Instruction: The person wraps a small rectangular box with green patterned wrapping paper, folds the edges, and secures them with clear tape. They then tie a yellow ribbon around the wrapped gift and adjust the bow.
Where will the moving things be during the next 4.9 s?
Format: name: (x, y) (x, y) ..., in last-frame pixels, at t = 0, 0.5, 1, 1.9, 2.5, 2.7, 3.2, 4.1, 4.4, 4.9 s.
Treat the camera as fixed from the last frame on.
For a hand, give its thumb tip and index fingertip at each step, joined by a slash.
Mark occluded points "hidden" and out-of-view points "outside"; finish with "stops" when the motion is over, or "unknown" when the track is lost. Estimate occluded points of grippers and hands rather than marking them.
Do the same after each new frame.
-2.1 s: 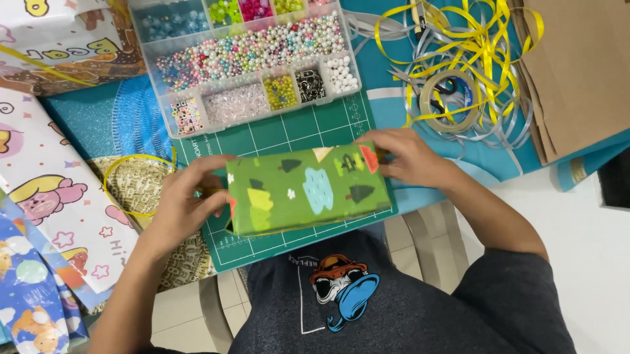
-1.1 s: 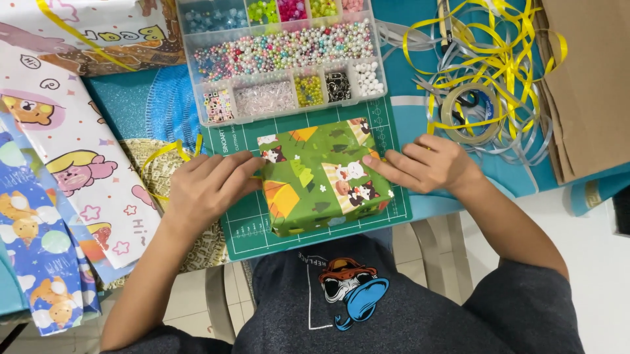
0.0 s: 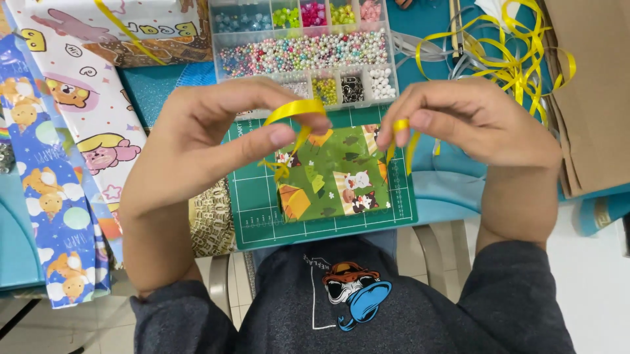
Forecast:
green patterned gift box: (333, 173) (333, 173) (333, 173) (333, 173) (333, 173) (327, 165) (331, 151) stops
yellow ribbon piece: (300, 113) (349, 102) (337, 103) (388, 135) (385, 137) (389, 160) (362, 125) (338, 123) (362, 133) (392, 143)
left hand: (295, 133)/(311, 125) (332, 102)/(338, 84) (326, 90)/(323, 87) (385, 131)/(385, 127) (376, 140)/(374, 132) (381, 166)/(381, 163) (357, 124)/(353, 115) (328, 95)/(325, 94) (354, 117)/(354, 108) (385, 147)/(387, 144)
right hand: (415, 121)/(392, 142) (408, 85)/(384, 67) (434, 72)/(437, 56) (386, 156)/(419, 76) (370, 220)/(357, 140) (369, 216)/(361, 126) (373, 199)/(362, 119) (397, 82)/(408, 96) (392, 105)/(400, 102) (382, 127)/(397, 92)

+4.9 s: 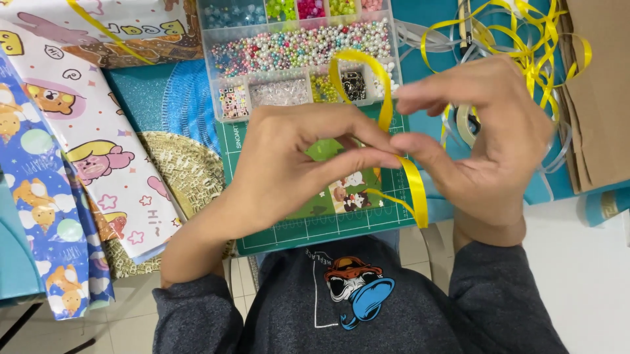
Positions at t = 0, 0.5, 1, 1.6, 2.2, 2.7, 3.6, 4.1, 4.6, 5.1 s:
green patterned gift box: (327, 175) (329, 182) (325, 185) (325, 185) (326, 164) (326, 162) (324, 161) (327, 158) (321, 167) (318, 175)
yellow ribbon piece: (402, 157) (384, 172) (392, 156) (367, 163) (338, 168) (345, 180) (328, 178) (338, 178) (332, 167) (319, 181)
left hand: (394, 162)/(396, 158) (380, 158)/(382, 166) (380, 163)/(386, 151) (361, 205)/(366, 177) (331, 243)/(340, 247) (335, 230)/(340, 229) outside/(284, 329) (339, 191)/(326, 188) (310, 191)/(300, 193) (301, 224)/(302, 223)
right hand: (390, 138)/(406, 97) (352, 217)/(337, 128) (374, 219)/(412, 129) (409, 114)/(418, 109) (326, 69)/(321, 68) (352, 25)/(320, 6) (354, 163)/(346, 157) (349, 164)/(348, 155) (339, 142)/(342, 136) (354, 152)/(355, 148)

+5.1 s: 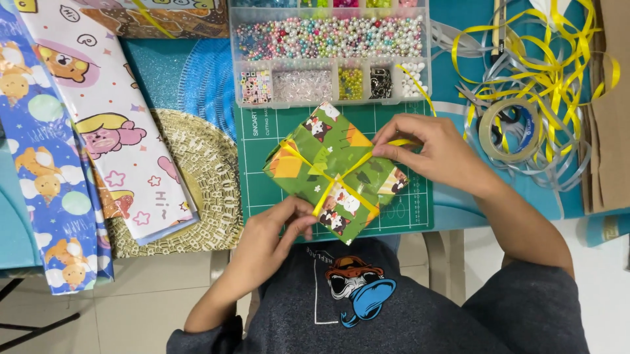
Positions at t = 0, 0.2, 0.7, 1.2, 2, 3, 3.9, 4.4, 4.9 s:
green patterned gift box: (337, 172) (335, 173) (331, 182) (333, 180) (330, 186) (327, 188) (358, 200) (362, 151) (359, 173)
yellow ribbon piece: (337, 179) (337, 179) (330, 185) (334, 181) (330, 189) (328, 192) (351, 198) (361, 151) (355, 171)
left hand: (315, 221)/(316, 220) (305, 217)/(309, 221) (285, 189)/(289, 192) (299, 176)/(295, 181) (279, 193)/(281, 203) (280, 196)/(274, 171) (295, 198)/(311, 153) (302, 142)/(336, 142) (286, 156)/(309, 147)
right hand: (376, 152)/(377, 149) (378, 149)/(380, 147) (381, 184)/(381, 179) (382, 183)/(381, 178) (393, 182)/(394, 181) (379, 187)/(375, 173) (396, 190)/(390, 160) (404, 159)/(387, 164) (411, 157)/(394, 153)

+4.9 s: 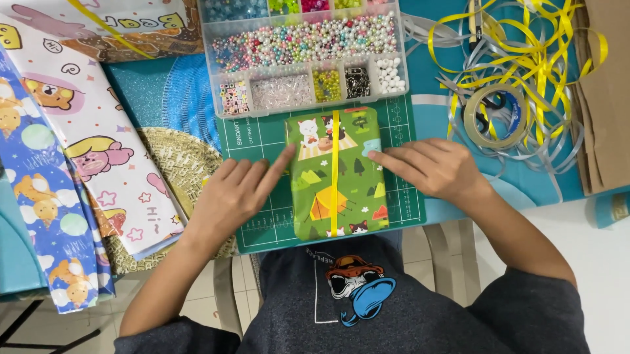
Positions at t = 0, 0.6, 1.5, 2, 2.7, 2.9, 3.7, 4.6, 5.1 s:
green patterned gift box: (337, 174) (334, 177) (334, 177) (315, 176) (322, 178) (322, 178) (322, 178) (341, 179) (342, 179)
yellow ribbon piece: (335, 172) (332, 176) (314, 175) (320, 173) (326, 172) (329, 169) (325, 165) (339, 163) (345, 163)
left hand: (266, 163)/(287, 153) (293, 174)/(292, 170) (307, 241)/(304, 229) (323, 237)/(334, 230) (320, 176)/(314, 164) (322, 173)/(323, 171) (327, 177)/(324, 171) (330, 172)/(333, 169) (340, 162)/(342, 156)
right hand: (388, 154)/(371, 152) (376, 180)/(374, 170) (314, 183)/(314, 178) (317, 179)/(317, 173) (326, 182)/(328, 174) (327, 185)/(327, 176) (335, 162)/(324, 155) (351, 160)/(345, 164) (348, 166)/(346, 169)

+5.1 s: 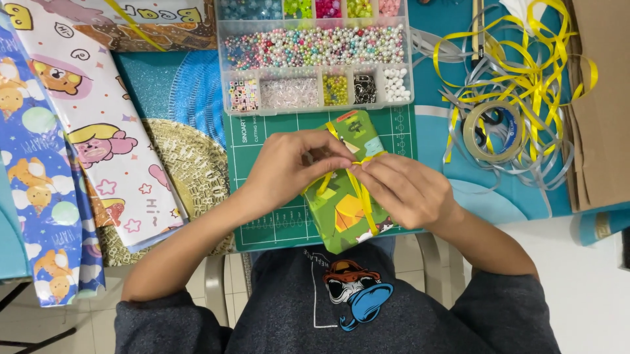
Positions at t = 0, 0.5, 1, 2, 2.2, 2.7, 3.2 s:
green patterned gift box: (349, 181) (349, 180) (349, 180) (360, 183) (360, 182) (368, 182) (369, 181)
yellow ribbon piece: (354, 165) (352, 162) (353, 169) (360, 180) (363, 180) stops
left hand: (350, 164)/(352, 158) (348, 168)/(348, 161) (343, 141)/(340, 139) (323, 197)/(319, 195) (324, 186)/(319, 186) (327, 160)/(328, 162) (328, 163)/(328, 163)
right hand: (358, 168)/(355, 171) (363, 165)/(359, 168) (359, 190)/(352, 186) (382, 184)/(370, 178) (392, 189)/(378, 183) (387, 193)/(373, 185) (399, 193)/(373, 183)

